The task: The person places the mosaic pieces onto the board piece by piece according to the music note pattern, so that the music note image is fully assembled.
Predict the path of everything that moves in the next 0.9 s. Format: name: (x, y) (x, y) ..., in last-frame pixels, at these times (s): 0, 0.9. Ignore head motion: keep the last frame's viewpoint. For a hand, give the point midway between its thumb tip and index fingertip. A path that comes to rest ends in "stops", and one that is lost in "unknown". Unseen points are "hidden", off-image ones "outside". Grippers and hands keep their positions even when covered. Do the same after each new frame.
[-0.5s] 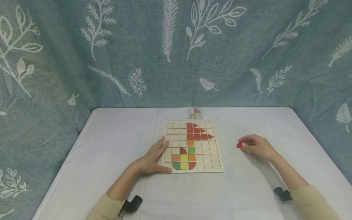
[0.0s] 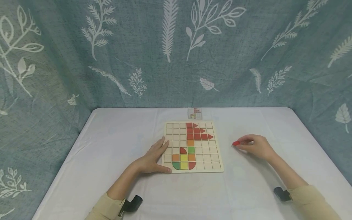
red quarter-circle mosaic piece: (236, 144) (187, 148)
right hand: (228, 143) (180, 147)

